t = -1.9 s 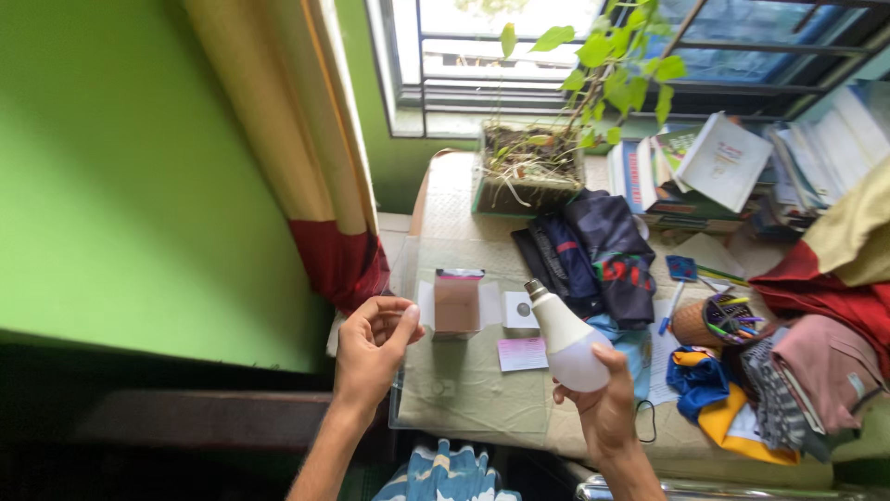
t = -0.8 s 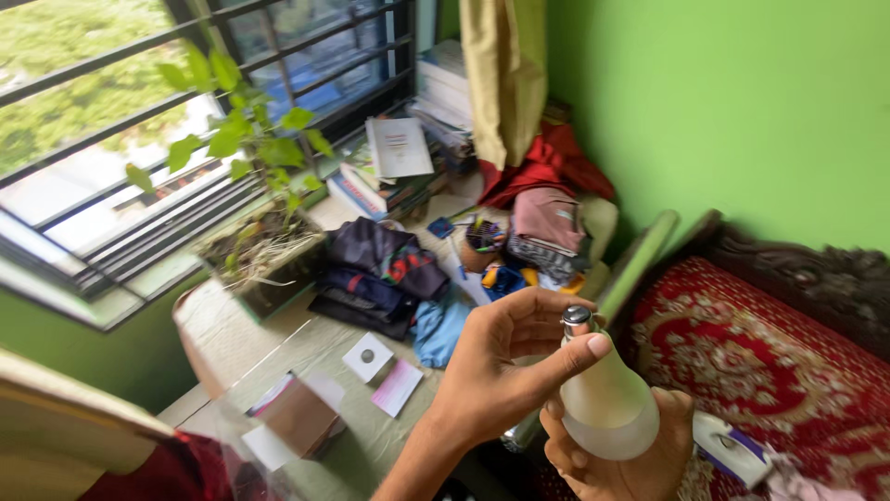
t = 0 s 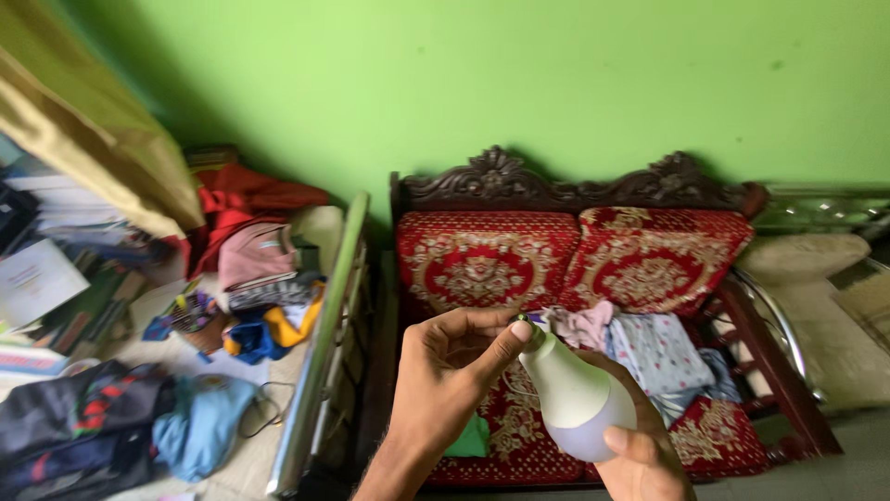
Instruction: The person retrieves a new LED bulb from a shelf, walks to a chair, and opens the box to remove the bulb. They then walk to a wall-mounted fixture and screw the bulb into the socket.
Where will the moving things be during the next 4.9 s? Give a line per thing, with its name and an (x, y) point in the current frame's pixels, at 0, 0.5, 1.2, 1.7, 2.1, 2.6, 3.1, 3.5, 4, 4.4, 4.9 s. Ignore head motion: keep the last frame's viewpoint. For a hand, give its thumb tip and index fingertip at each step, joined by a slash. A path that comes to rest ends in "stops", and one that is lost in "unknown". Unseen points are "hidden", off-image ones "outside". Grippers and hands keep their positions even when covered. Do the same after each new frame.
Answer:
white LED light bulb: (576, 397) (726, 413) (801, 472) outside outside outside outside outside outside outside outside
left hand: (524, 329)/(519, 327) (689, 342)/(693, 325) (741, 379)/(753, 370) outside outside outside outside outside outside outside outside
right hand: (611, 432)/(582, 359) (750, 445)/(743, 400) outside/(886, 500) outside outside outside outside outside outside outside outside

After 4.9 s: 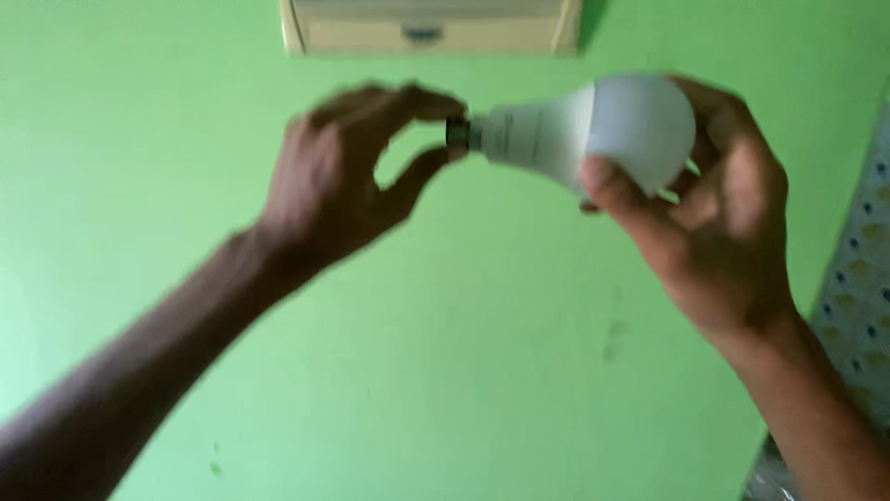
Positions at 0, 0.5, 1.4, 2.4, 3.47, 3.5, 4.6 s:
white LED light bulb: (587, 134) outside outside outside outside outside outside
left hand: (456, 150)/(454, 121) outside outside outside outside outside outside
right hand: (596, 173)/(641, 91) outside outside outside outside outside outside

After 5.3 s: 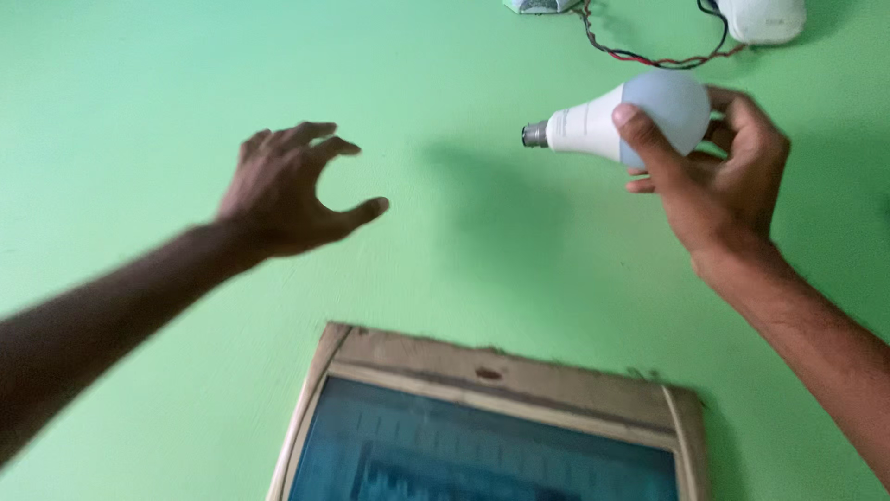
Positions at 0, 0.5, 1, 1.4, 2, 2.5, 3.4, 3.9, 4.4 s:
white LED light bulb: (626, 121) outside outside outside outside outside outside outside outside
left hand: (381, 215)/(355, 151) (402, 189)/(417, 104) (385, 195)/(401, 121) (392, 191)/(407, 122) (401, 190)/(415, 124) (409, 190)/(421, 128) (413, 191)/(425, 127) (419, 195)/(431, 131) (414, 195)/(418, 125)
right hand: (629, 116)/(679, 95) outside outside outside outside outside outside outside outside

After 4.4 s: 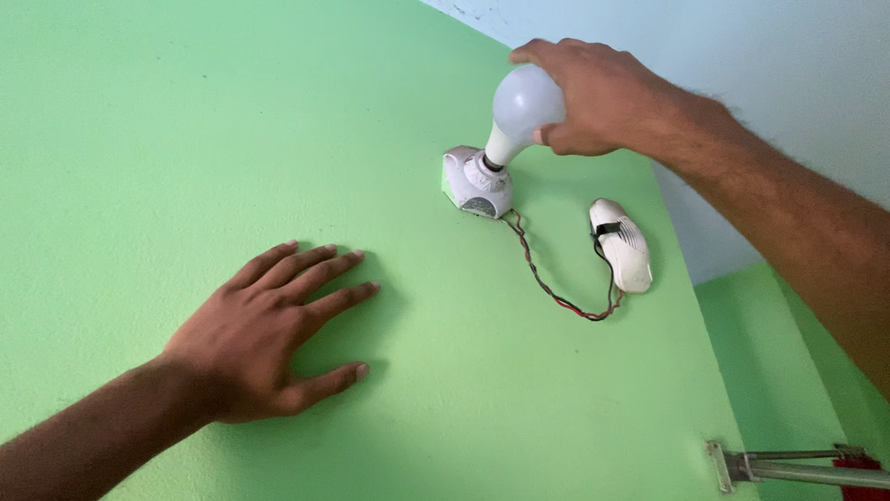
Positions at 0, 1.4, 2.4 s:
white LED light bulb: (520, 113) (529, 102) (506, 153)
left hand: (359, 371)/(375, 279) (358, 360)/(367, 274) (343, 352)/(349, 266)
right hand: (546, 142)/(526, 59) (525, 109)/(541, 54) (558, 172)/(573, 153)

